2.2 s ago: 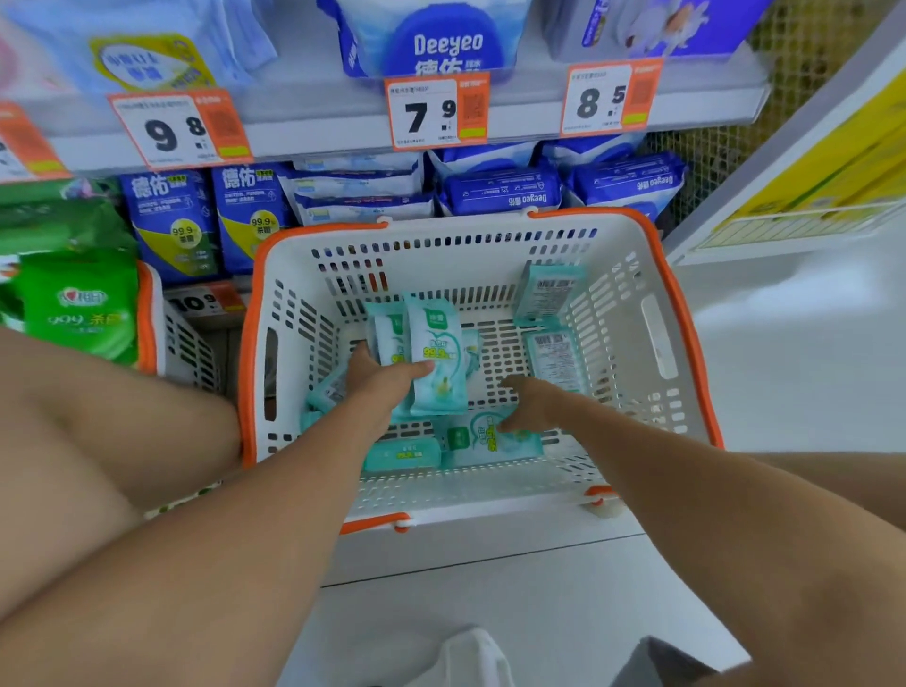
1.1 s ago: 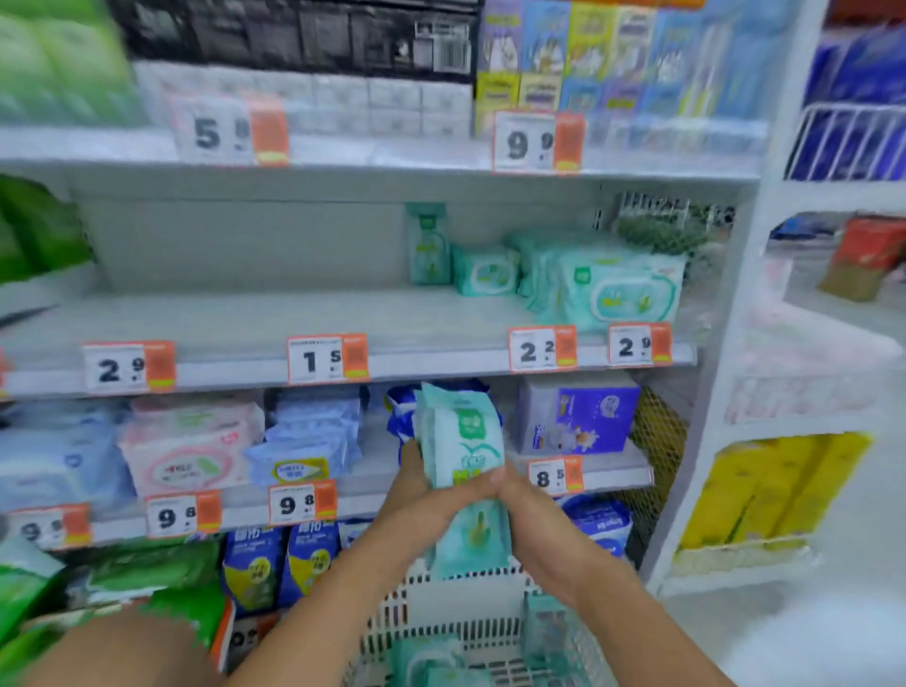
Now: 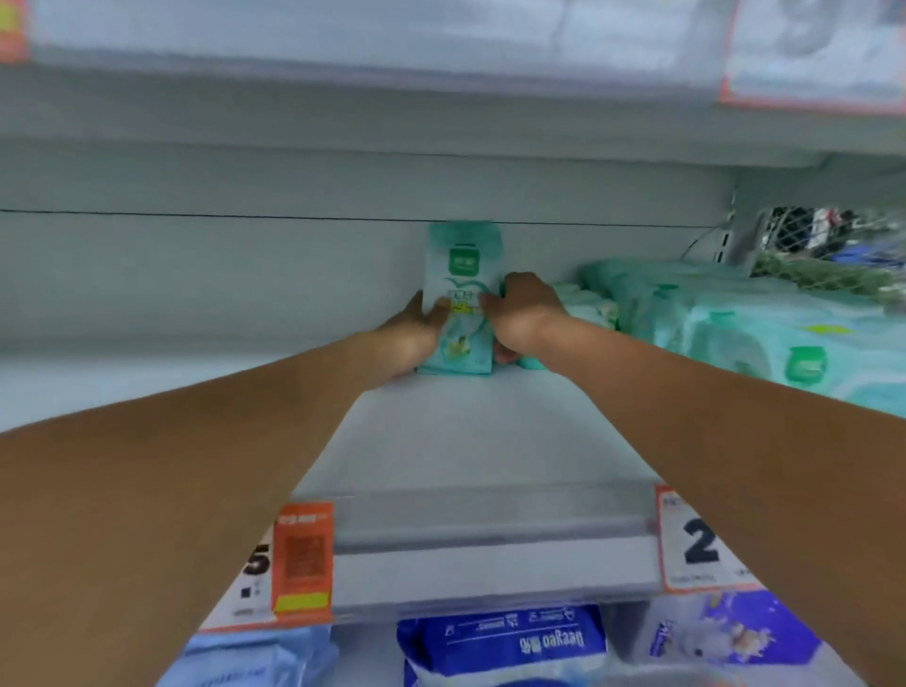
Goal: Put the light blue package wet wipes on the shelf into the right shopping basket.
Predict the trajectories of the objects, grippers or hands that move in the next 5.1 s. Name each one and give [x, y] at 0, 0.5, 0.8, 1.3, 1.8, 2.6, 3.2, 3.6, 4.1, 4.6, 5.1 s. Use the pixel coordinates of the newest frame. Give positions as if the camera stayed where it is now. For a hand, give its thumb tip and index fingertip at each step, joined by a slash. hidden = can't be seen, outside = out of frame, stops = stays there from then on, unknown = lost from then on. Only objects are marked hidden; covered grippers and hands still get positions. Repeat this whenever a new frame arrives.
teal wipe pack with white lid: hidden hidden outside outside outside outside outside hidden [610, 402] [582, 364] [592, 376]
teal wipe pack with white lid: hidden hidden outside outside outside outside outside [676, 582] hidden hidden hidden
left hand: [448, 297]/[441, 294] [460, 317]/[416, 319] outside outside outside outside outside unknown
right hand: [476, 299]/[491, 311] [505, 317]/[538, 279] outside outside outside outside outside unknown

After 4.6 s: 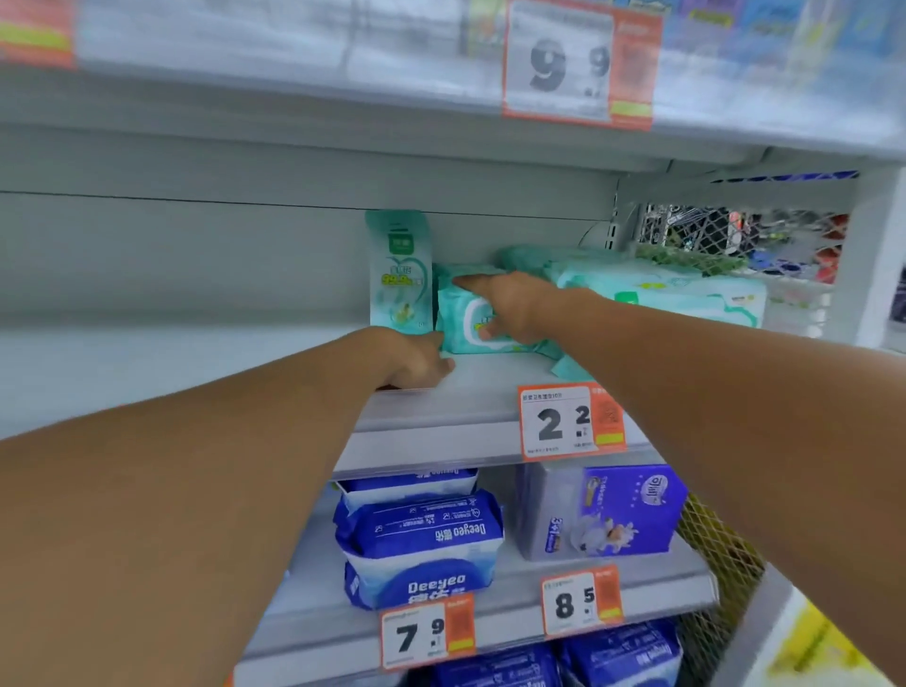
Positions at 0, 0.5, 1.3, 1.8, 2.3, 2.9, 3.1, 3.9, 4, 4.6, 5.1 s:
teal wipe pack with white lid: outside outside outside outside outside [567, 502] [509, 308] hidden hidden hidden hidden
left hand: [451, 355]/[437, 328] [524, 647]/[517, 623] outside outside outside [568, 581]/[529, 500] [415, 381]/[410, 374] outside outside outside outside
right hand: [481, 327]/[461, 273] [578, 636]/[571, 635] outside outside outside [591, 523]/[578, 474] [525, 309]/[529, 260] outside outside outside outside

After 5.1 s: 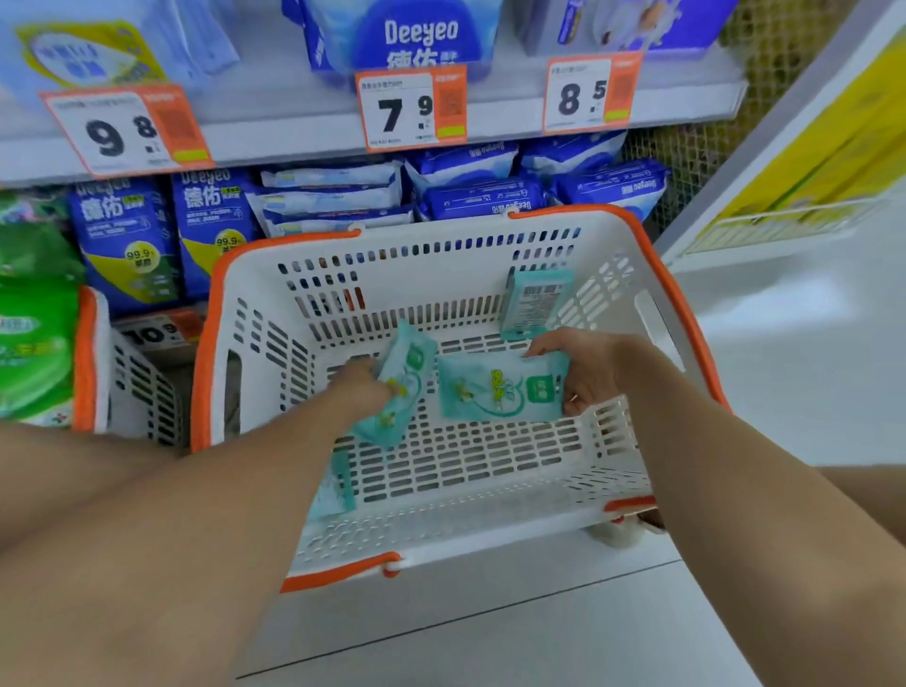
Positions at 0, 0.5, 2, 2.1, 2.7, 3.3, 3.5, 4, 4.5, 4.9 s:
slim teal wipe pack: [396, 384] [444, 346] [387, 299] [399, 204] hidden hidden hidden hidden hidden hidden
slim teal wipe pack: [503, 387] [469, 356] [431, 306] [466, 211] hidden hidden hidden hidden hidden hidden
slim teal wipe pack: [535, 303] [536, 296] [539, 283] [532, 223] hidden outside outside outside hidden hidden
left hand: [405, 390]/[391, 380] [477, 381]/[455, 357] [449, 325]/[433, 304] [470, 251]/[457, 217] unknown
right hand: [524, 361]/[522, 383] [505, 292]/[507, 326] [539, 272]/[518, 269] [551, 179]/[523, 175] unknown

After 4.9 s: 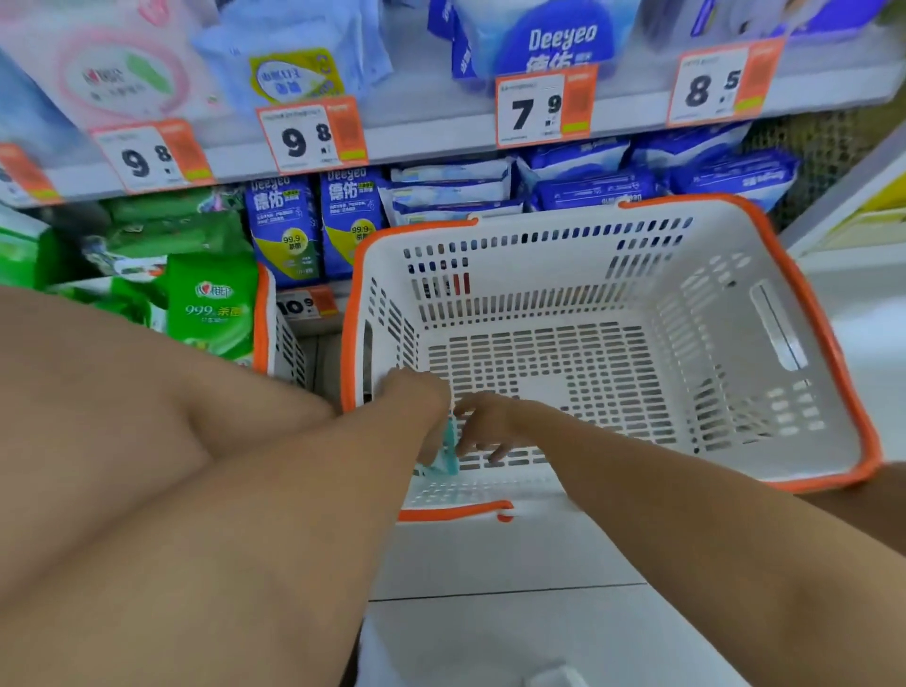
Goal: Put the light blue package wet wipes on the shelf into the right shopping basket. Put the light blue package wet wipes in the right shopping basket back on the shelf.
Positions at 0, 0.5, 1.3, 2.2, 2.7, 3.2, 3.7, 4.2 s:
slim teal wipe pack: [440, 448] [536, 307] outside outside stops
white basket with orange rim: [587, 357] [587, 357] [587, 357] [587, 357] [597, 371] [651, 357] [839, 392] hidden
white basket with orange rim, full of green packs: [170, 326] [170, 326] [170, 326] [170, 326] [170, 326] [170, 326] [170, 326] [75, 455]
left hand: [427, 458]/[428, 411] [569, 292]/[566, 232] outside outside [411, 354]/[392, 351] [425, 378]/[430, 387] [555, 359]/[564, 368] [147, 364]/[141, 379]
right hand: [459, 455]/[456, 418] [550, 262]/[515, 259] outside outside [410, 431]/[448, 400] [417, 425]/[431, 380] [576, 351]/[581, 349] [105, 319]/[154, 322]

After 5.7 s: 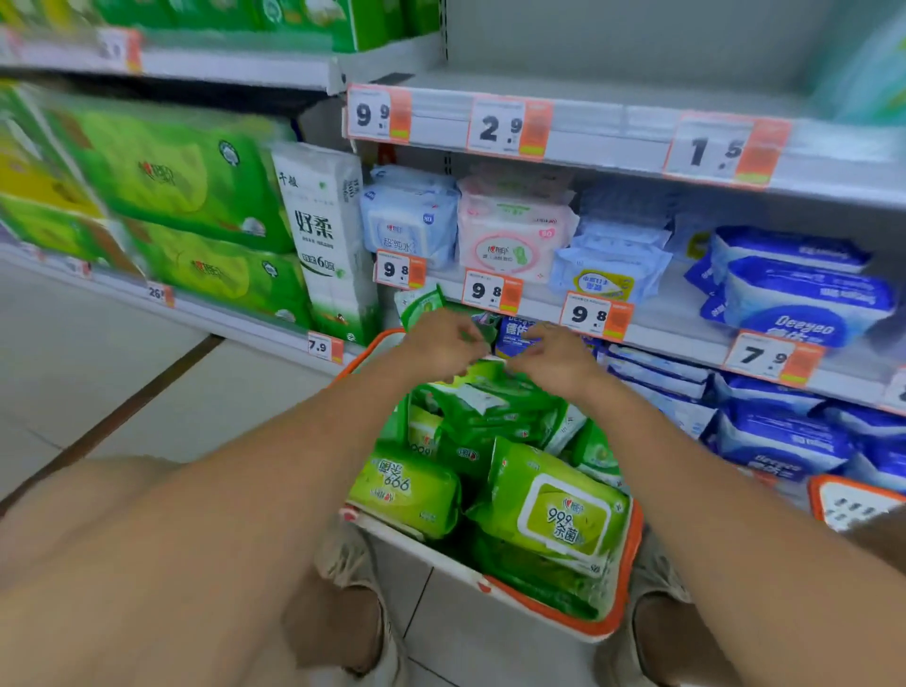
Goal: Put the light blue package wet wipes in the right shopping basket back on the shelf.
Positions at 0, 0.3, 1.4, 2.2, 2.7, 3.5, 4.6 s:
small dark green wipe pack: [422, 307] [422, 311] [506, 338] [494, 287] [491, 272] [445, 179] hidden
small dark green wipe pack: [597, 450] [600, 436] [606, 407] [525, 283] [533, 269] [479, 39] hidden
small dark green wipe pack: hidden hidden hidden [601, 408] [611, 431] [539, 170] [485, 17]
left hand: [488, 347]/[482, 350] [420, 332]/[407, 309] [514, 345]/[512, 332] [525, 330]/[514, 290] [526, 302]/[508, 266] [496, 182]/[476, 170] [439, 66]/[426, 107]
right hand: [506, 366]/[519, 346] [433, 346]/[459, 338] [614, 437]/[622, 399] [533, 270]/[548, 267] [616, 429]/[599, 410] [526, 133]/[537, 147] [468, 41]/[499, 18]

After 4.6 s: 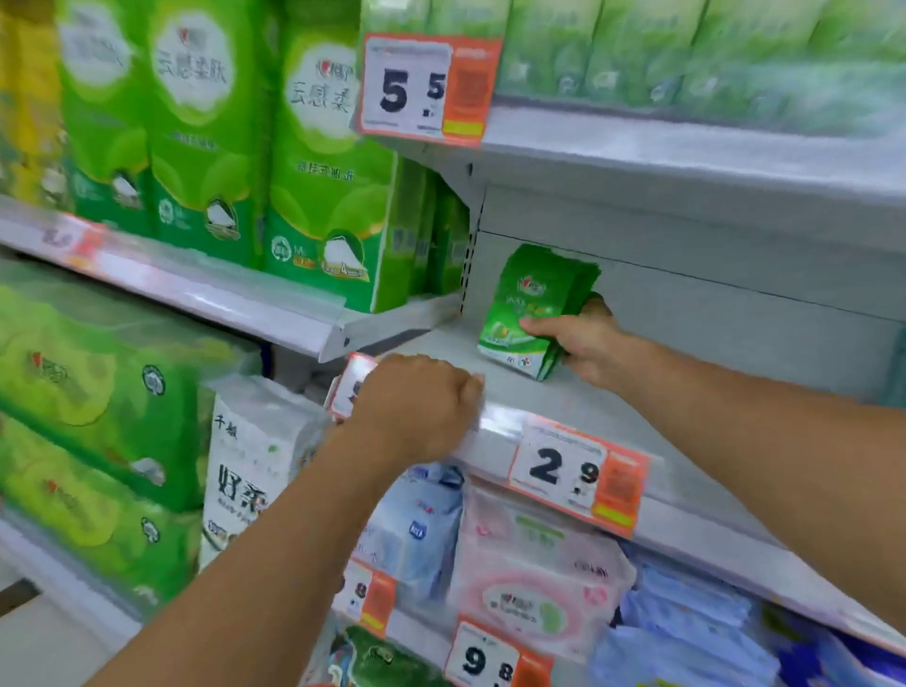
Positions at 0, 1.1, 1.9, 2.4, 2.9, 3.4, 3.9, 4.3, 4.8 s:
small dark green wipe pack: [534, 312] [479, 287] stops
large lime green wipe pack with white lid: hidden hidden outside outside outside outside [850, 443] [815, 411] [798, 386]
left hand: [483, 365]/[450, 399] [476, 368]/[461, 397] outside outside outside outside/[832, 561] [822, 437]/[742, 372] [740, 466]/[705, 416] [683, 451]/[708, 446]
right hand: [507, 326]/[539, 307] [484, 307]/[507, 311] outside outside outside outside outside [819, 440]/[807, 349] [802, 411]/[796, 340]

